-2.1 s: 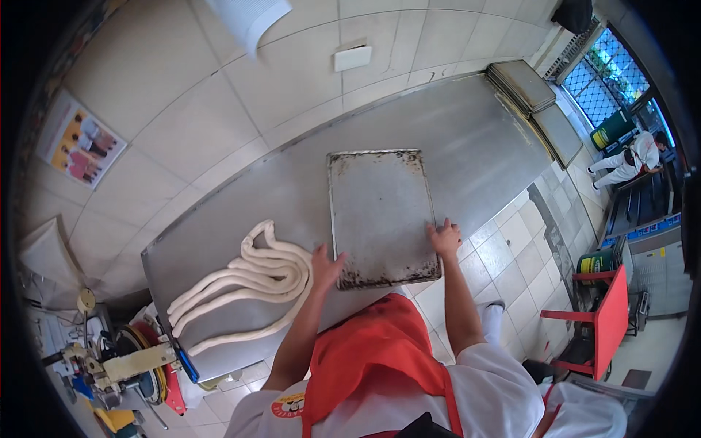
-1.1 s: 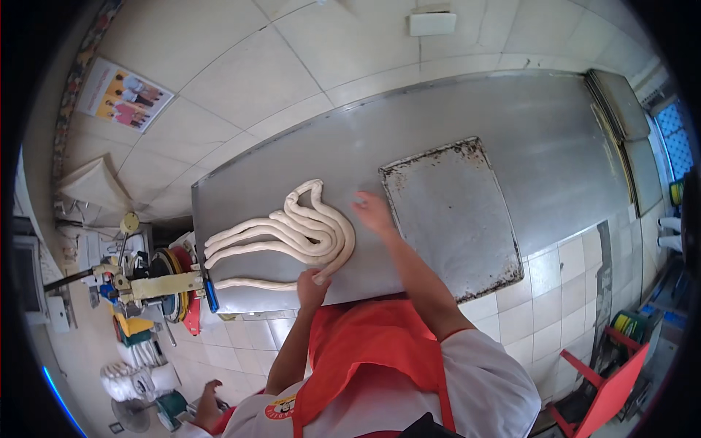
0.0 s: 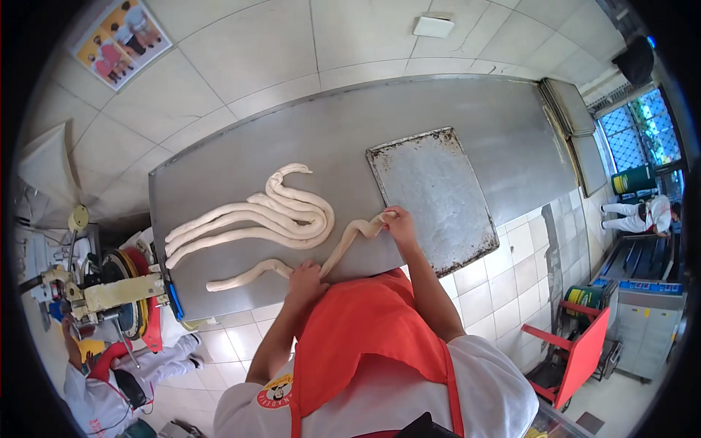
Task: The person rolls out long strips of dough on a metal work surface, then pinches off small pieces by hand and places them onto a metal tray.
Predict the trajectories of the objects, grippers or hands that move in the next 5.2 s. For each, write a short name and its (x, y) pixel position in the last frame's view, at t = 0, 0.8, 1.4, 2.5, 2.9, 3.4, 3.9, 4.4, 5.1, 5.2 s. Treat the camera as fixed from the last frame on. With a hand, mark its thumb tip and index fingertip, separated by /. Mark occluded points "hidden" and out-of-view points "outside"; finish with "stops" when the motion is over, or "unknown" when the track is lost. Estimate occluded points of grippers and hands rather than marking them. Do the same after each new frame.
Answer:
long dough strip: (307, 276) (296, 285) (286, 281) (331, 256) (329, 254) (343, 249) (336, 249) (288, 262) (336, 247) (335, 249)
left hand: (325, 290)/(317, 270) (373, 239)/(372, 232) (372, 206)/(363, 195) (362, 200)/(353, 186) (370, 196)/(357, 168) (382, 200)/(375, 201) (370, 200)/(362, 180) (388, 202)/(385, 200) (370, 207)/(364, 183) (372, 205)/(366, 180)
right hand: (384, 216)/(384, 211) (383, 251)/(375, 245) (367, 198)/(362, 191) (377, 161)/(380, 152) (367, 175)/(368, 168) (385, 182)/(388, 187) (379, 150)/(385, 150) (385, 184)/(390, 189) (384, 148)/(391, 150) (376, 174)/(379, 172)

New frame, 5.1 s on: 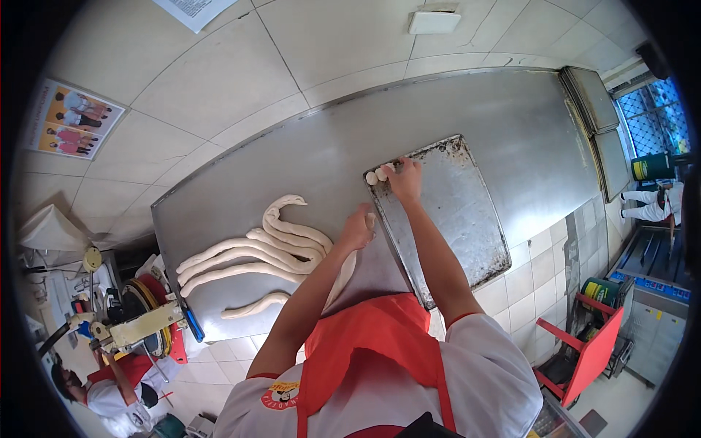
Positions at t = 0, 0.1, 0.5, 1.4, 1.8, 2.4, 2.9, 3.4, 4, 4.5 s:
long dough strip: (336, 289) (337, 288) (294, 297) (336, 289) (292, 295) (282, 301) (295, 293) (285, 295) (291, 294) (284, 298)
left hand: (374, 232)/(367, 206) (377, 231)/(369, 203) (390, 230)/(388, 228) (381, 234)/(374, 210) (390, 234)/(384, 232) (385, 218)/(376, 193) (398, 223)/(395, 220) (379, 224)/(372, 214) (385, 230)/(382, 224) (372, 227)/(364, 225)
right hand: (388, 166)/(397, 167) (379, 200)/(383, 196) (389, 217)/(392, 216) (369, 225)/(372, 223) (388, 225)/(393, 229) (395, 159)/(403, 153) (399, 205)/(403, 205) (417, 154)/(419, 151) (382, 215)/(384, 212) (421, 158)/(423, 159)

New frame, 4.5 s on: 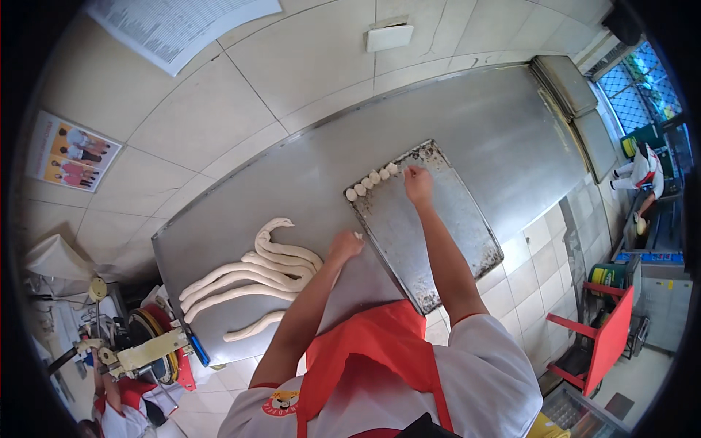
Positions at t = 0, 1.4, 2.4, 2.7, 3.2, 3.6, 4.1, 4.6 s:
long dough strip: (282, 315) (284, 315) (286, 313) (293, 314) (296, 311) (290, 311) (292, 312) (301, 306)
small dough piece: hidden hidden hidden hidden hidden (432, 181) (424, 156) (424, 156)
left hand: (360, 242)/(353, 241) (359, 258)/(353, 241) (357, 250)/(348, 248) (355, 260)/(346, 242) (359, 260)/(357, 255) (354, 256)/(349, 256) (355, 265)/(350, 242) (364, 264)/(362, 262)
right hand: (402, 171)/(404, 172) (406, 161)/(411, 157) (423, 171)/(420, 172) (403, 172)/(415, 165) (353, 244)/(360, 246) (432, 179)/(431, 184) (367, 233)/(368, 228) (362, 251)/(368, 252)

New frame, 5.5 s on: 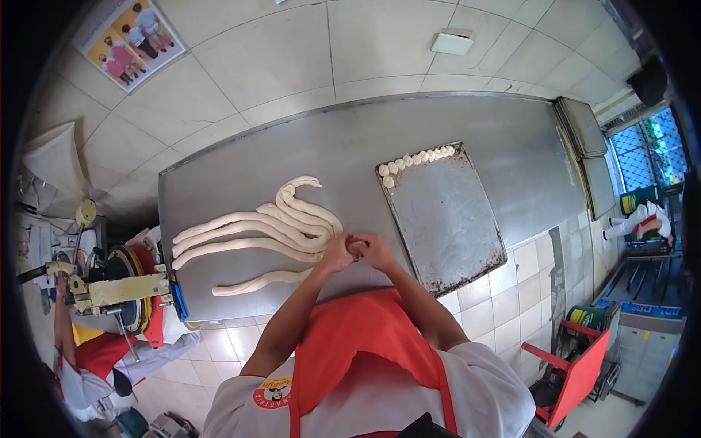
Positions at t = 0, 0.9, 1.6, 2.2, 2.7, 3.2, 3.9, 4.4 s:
long dough strip: (296, 277) (308, 273) (296, 279) (295, 279) (293, 282) (301, 275) (317, 284) (329, 276)
left hand: (360, 254)/(358, 238) (388, 247)/(382, 241) (375, 251)/(370, 251) (368, 259)/(358, 255) (360, 269)/(356, 255) (276, 289)/(276, 280) (363, 264)/(355, 239) (404, 260)/(402, 242)
right hand: (353, 246)/(354, 240) (398, 176)/(402, 177) (378, 248)/(380, 251) (403, 187)/(403, 182) (399, 182)/(399, 173) (361, 272)/(355, 264) (361, 231)/(372, 206) (400, 254)/(397, 248)

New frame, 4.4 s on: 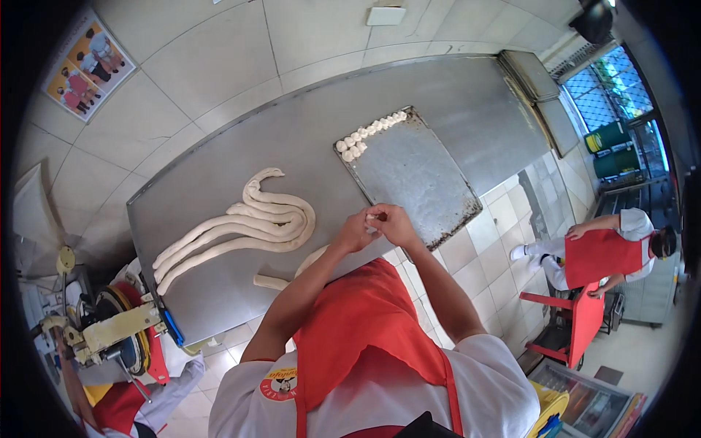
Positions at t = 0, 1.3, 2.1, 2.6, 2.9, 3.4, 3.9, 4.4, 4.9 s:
long dough strip: (309, 261) (326, 253) (279, 283) (323, 250) (276, 286) (280, 280) (276, 285) (275, 282) (314, 260)
small dough piece: hidden (383, 175) (372, 140) stops
left hand: (379, 229)/(373, 211) (356, 217)/(349, 218) (370, 222)/(365, 217) (347, 212)/(341, 213) (346, 216)/(341, 204) (365, 222)/(362, 221) (347, 224)/(341, 223) (356, 228)/(355, 223) (340, 221)/(334, 222)
right hand: (373, 224)/(369, 218) (379, 176)/(377, 180) (361, 204)/(362, 205) (382, 152)/(384, 157) (364, 159)/(372, 158) (364, 208)/(367, 207) (382, 140)/(383, 142) (348, 215)/(347, 215) (380, 189)/(376, 192)

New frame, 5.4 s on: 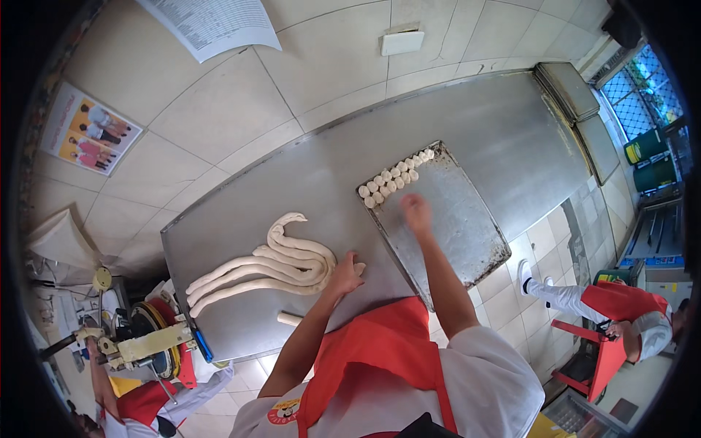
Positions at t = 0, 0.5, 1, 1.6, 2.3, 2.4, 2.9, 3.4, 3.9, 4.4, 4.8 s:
long dough strip: (298, 321) (301, 318) (337, 293) (327, 295) (342, 286) (308, 305) (372, 262) (336, 281) (354, 258) (330, 291) (364, 258)
small dough piece: hidden hidden hidden hidden hidden hidden hidden (386, 253) (430, 163) stops
left hand: (363, 277)/(357, 258) (364, 273)/(360, 270) (404, 261)/(392, 261) (389, 270)/(390, 263) (365, 259)/(360, 259) (371, 263)/(366, 257) (381, 270)/(381, 259) (356, 246)/(353, 246) (361, 264)/(356, 250) (372, 271)/(370, 267) (366, 262)/(360, 263)
right hand: (400, 203)/(402, 199) (357, 260)/(364, 259) (419, 181)/(418, 184) (385, 253)/(382, 253) (423, 173)/(422, 174) (418, 164)/(419, 167) (373, 255)/(373, 252) (383, 248)/(379, 254) (420, 179)/(430, 175) (372, 253)/(377, 257) (386, 221)/(384, 221)

